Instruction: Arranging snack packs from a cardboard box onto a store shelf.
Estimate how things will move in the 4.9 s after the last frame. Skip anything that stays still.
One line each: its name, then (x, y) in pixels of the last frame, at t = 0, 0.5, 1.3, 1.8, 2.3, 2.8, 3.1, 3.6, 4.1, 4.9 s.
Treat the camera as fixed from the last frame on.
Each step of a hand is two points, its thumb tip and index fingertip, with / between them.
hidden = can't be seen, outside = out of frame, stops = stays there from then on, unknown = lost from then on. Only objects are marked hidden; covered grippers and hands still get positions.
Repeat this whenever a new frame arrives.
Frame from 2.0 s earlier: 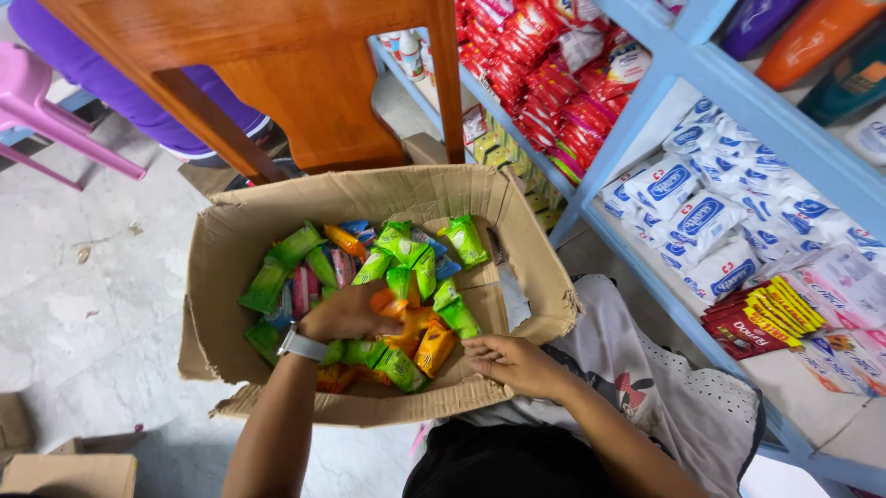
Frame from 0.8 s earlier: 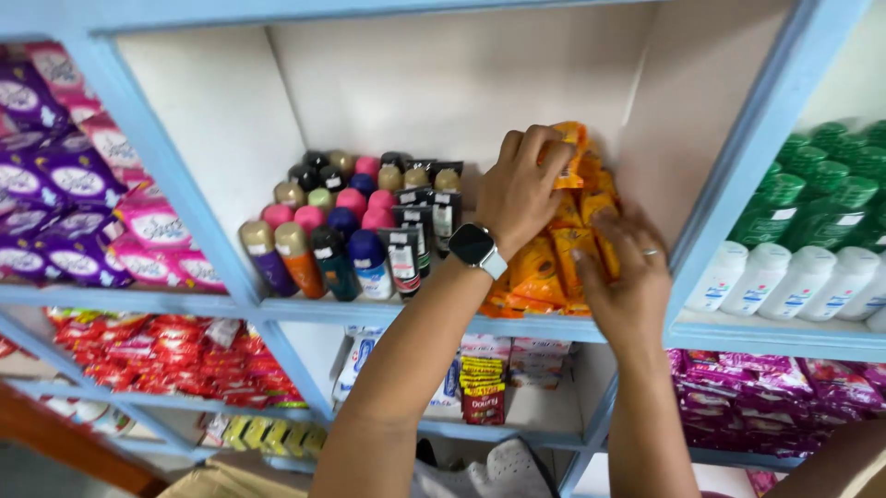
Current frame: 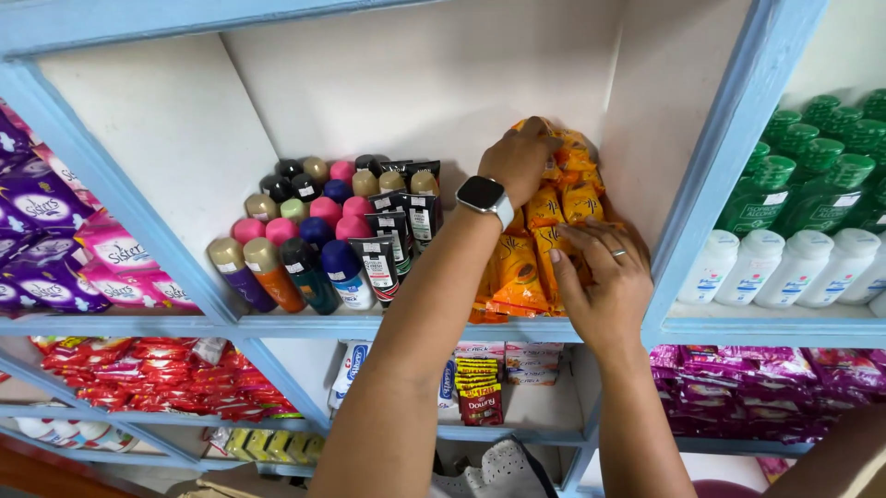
orange snack packs: (545, 144) (561, 151) (527, 157) stops
orange snack packs: hidden hidden hidden hidden hidden hidden outside outside outside (573, 206)
left hand: (541, 159)/(558, 141) (537, 156)/(554, 134) (513, 348)/(512, 300) outside outside outside outside outside outside (574, 270)/(574, 225)
right hand: (558, 251)/(565, 230) (561, 252)/(566, 232) (542, 284)/(535, 271) outside outside outside outside outside (357, 478)/(347, 419) (770, 210)/(708, 145)

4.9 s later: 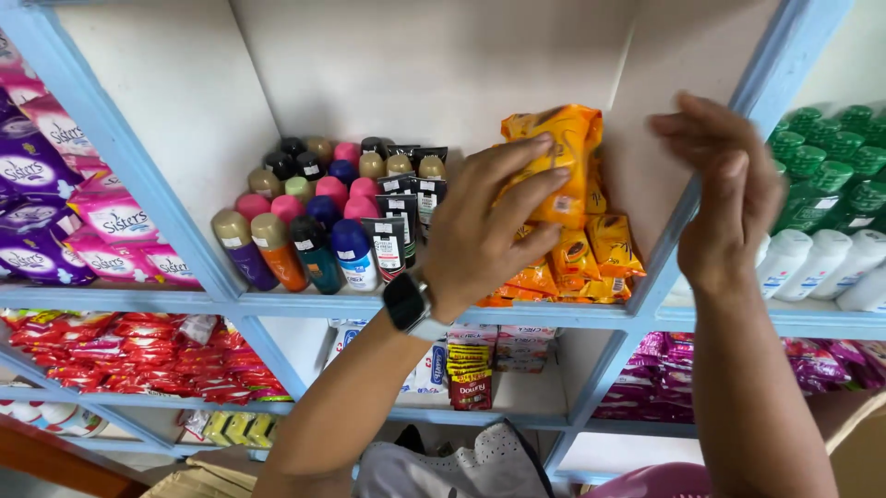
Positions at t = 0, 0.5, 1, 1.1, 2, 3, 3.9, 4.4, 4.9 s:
orange snack packs: (556, 159) (583, 138) (590, 102) (585, 95) (544, 113) (554, 134) (571, 138) stops
left hand: (554, 221)/(557, 174) (578, 186)/(600, 151) (592, 130)/(584, 84) (582, 114)/(573, 79) (551, 123)/(524, 102) (520, 129)/(525, 122) (468, 239)/(501, 198) outside outside
right hand: (724, 157)/(678, 106) (680, 149)/(675, 138) (645, 133)/(647, 93) (605, 124)/(612, 61) (562, 158)/(561, 129) (571, 157)/(558, 131) (509, 135)/(509, 86) outside outside

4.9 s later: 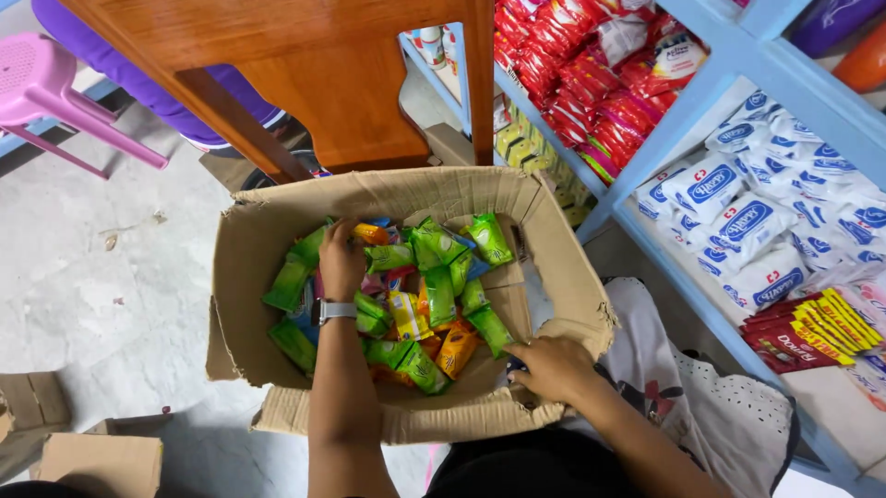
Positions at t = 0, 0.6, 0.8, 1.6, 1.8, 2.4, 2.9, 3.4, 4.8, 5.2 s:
orange snack packs: hidden hidden hidden (373, 267) (353, 254) (795, 395) outside hidden hidden hidden
left hand: (364, 238)/(363, 219) (441, 328)/(424, 286) (440, 332)/(424, 286) (356, 283)/(340, 265) (340, 274)/(324, 250) (687, 317)/(700, 330) outside unknown
right hand: (514, 380)/(512, 354) (508, 373)/(506, 344) (508, 373)/(506, 342) (509, 368)/(506, 340) (510, 368)/(505, 340) (717, 437)/(806, 367) outside outside outside outside

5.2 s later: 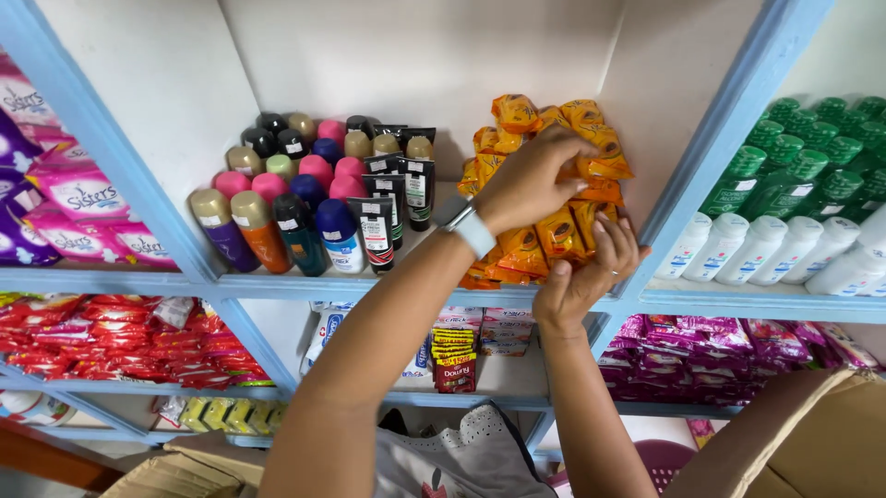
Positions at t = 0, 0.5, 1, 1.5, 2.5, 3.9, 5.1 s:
orange snack packs: (598, 156) (575, 167) stops
orange snack packs: hidden hidden hidden hidden outside outside (537, 263)
left hand: (581, 191)/(592, 158) (343, 420)/(349, 397) outside outside outside (209, 493)/outside (510, 276)/(506, 252)
right hand: (562, 260)/(595, 224) (475, 376)/(493, 329) outside outside outside outside (640, 275)/(654, 226)

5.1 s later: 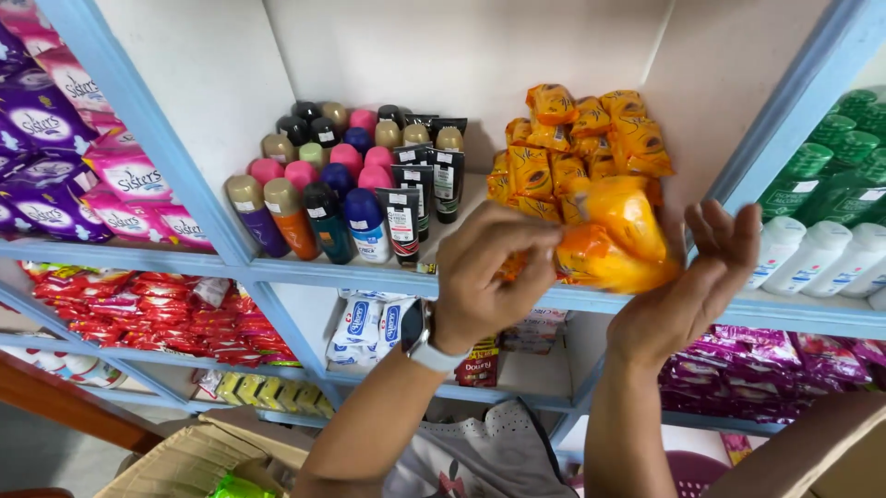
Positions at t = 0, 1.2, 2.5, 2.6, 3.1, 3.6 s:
orange snack packs: (619, 235) (608, 128) (436, 211) (436, 211) hidden hidden
left hand: (564, 261)/(563, 234) (629, 169)/(611, 116) (437, 416)/(452, 393) (394, 464)/(409, 439) outside outside
right hand: (706, 266)/(723, 216) (720, 152)/(733, 108) (480, 193)/(469, 149) (381, 310)/(360, 258) outside outside

